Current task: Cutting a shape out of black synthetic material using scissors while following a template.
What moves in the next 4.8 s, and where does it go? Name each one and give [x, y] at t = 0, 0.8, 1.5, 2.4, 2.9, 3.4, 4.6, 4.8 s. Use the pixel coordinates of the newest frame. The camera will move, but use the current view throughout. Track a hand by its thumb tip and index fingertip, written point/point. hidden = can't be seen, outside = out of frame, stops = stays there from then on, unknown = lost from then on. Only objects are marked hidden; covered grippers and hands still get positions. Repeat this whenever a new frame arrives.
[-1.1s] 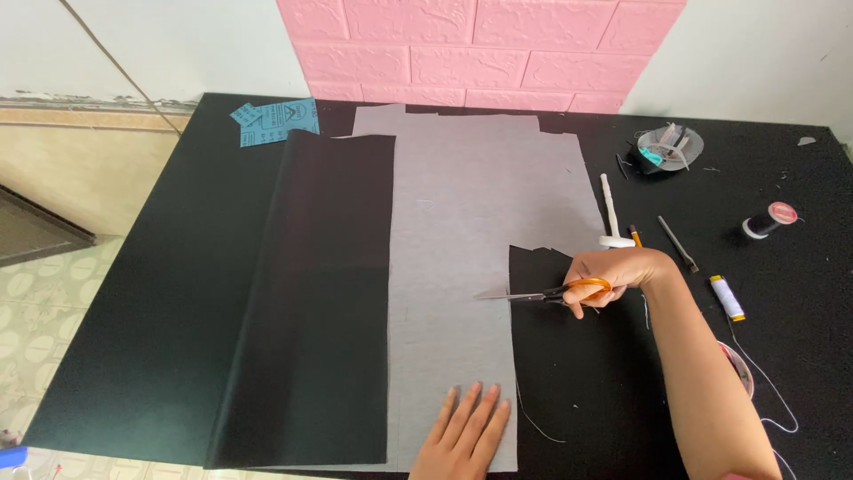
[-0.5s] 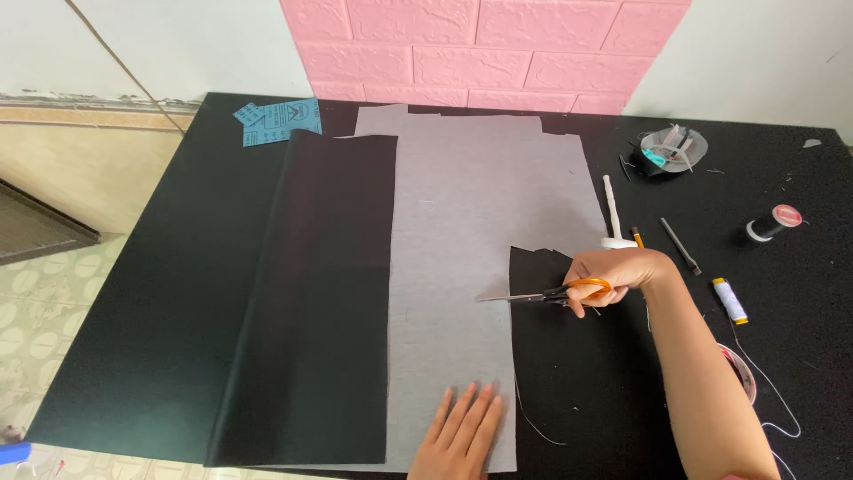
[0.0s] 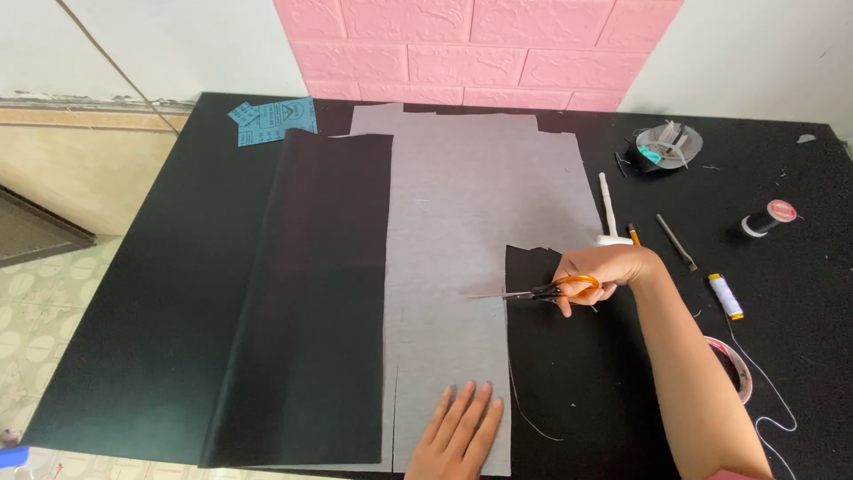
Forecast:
orange-handled scissors: [542, 292] [535, 293] [533, 291] [523, 291] [519, 291] [511, 291] [497, 296] [497, 296]
right hand: [557, 298]/[571, 315] [537, 299]/[563, 319] [537, 296]/[564, 313] [527, 297]/[551, 315] [527, 293]/[542, 317] [516, 293]/[539, 314] [500, 300]/[528, 318] [499, 299]/[528, 316]

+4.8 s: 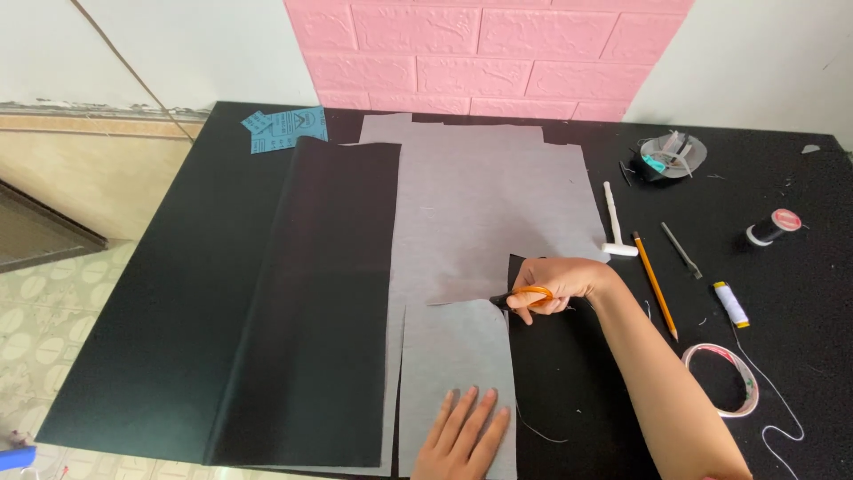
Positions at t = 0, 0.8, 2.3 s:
orange-handled scissors: [503, 301] [489, 295] [473, 295]
right hand: [504, 304]/[533, 322] [493, 302]/[523, 317] [473, 303]/[519, 288]

